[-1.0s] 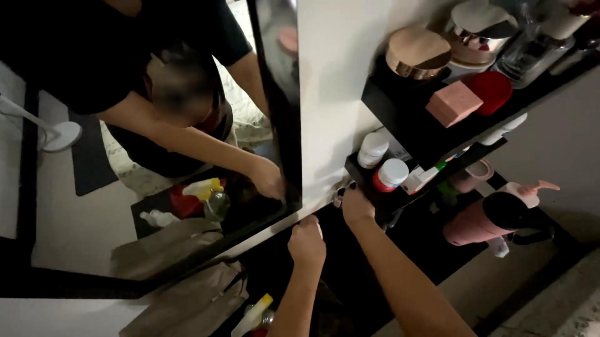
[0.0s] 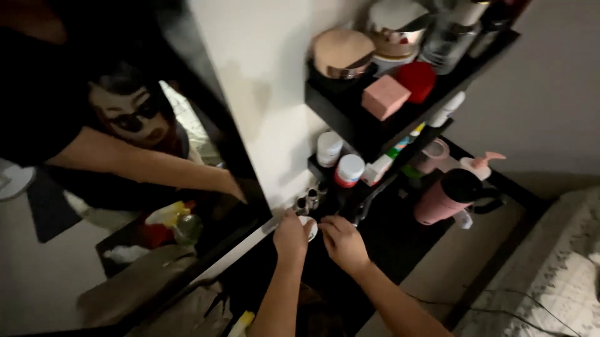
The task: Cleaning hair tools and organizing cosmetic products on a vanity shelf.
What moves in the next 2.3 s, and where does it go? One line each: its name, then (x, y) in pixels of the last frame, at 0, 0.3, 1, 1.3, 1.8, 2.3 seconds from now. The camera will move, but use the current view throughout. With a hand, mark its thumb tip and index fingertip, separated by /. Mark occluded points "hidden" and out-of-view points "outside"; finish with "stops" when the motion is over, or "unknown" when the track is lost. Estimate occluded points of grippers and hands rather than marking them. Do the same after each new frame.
white plastic bottle: (307, 227) (307, 225) (319, 206) stops
black eyeglasses: hidden (345, 224) (338, 230) (331, 230) (335, 211) (335, 211)
left hand: (312, 223)/(290, 219) (315, 235)/(289, 212) (314, 223)/(305, 224) (314, 220)/(307, 221) (326, 261)/(326, 261) (195, 309)/(195, 296)
right hand: (325, 233)/(321, 225) (356, 238)/(353, 231) (358, 222)/(370, 209) (353, 221)/(363, 210) (360, 226)/(378, 219) (239, 300)/(236, 293)

